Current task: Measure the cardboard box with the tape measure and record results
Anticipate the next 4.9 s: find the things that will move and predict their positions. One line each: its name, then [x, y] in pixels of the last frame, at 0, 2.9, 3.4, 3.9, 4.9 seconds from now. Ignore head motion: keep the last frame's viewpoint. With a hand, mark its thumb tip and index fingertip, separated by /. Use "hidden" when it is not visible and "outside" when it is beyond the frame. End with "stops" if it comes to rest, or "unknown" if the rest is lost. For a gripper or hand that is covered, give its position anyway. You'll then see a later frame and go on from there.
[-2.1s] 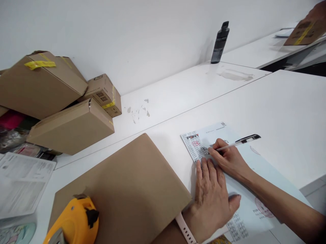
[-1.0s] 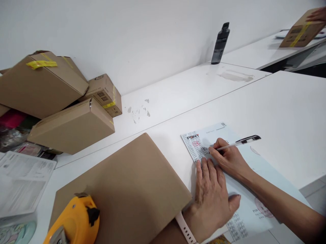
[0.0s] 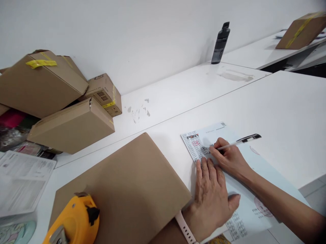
yellow tape measure: [74, 221] outside [38, 236] [33, 241] [31, 236]
black and clear pen: [234, 144] [203, 162] [203, 162] [203, 162] hidden
right hand: [210, 147]/[216, 153] [150, 153]/[177, 168] unknown

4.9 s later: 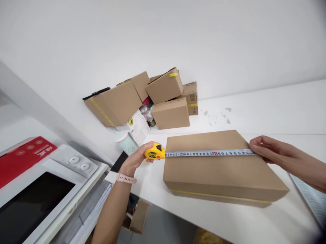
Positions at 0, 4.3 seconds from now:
flat cardboard box with yellow tape: [219, 168] [232, 163]
right hand: [249, 144]/[250, 153] [268, 129]/[254, 129]

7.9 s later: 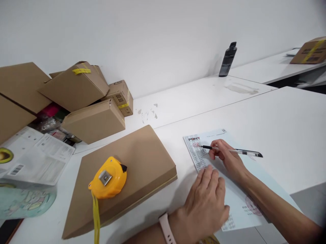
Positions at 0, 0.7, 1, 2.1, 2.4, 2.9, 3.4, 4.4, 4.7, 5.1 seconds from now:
left hand: [232, 205]/[222, 178] [230, 193]/[214, 162] [228, 189]/[212, 163] stops
right hand: [216, 140]/[209, 147] [204, 145]/[211, 151] [207, 148]/[216, 156] stops

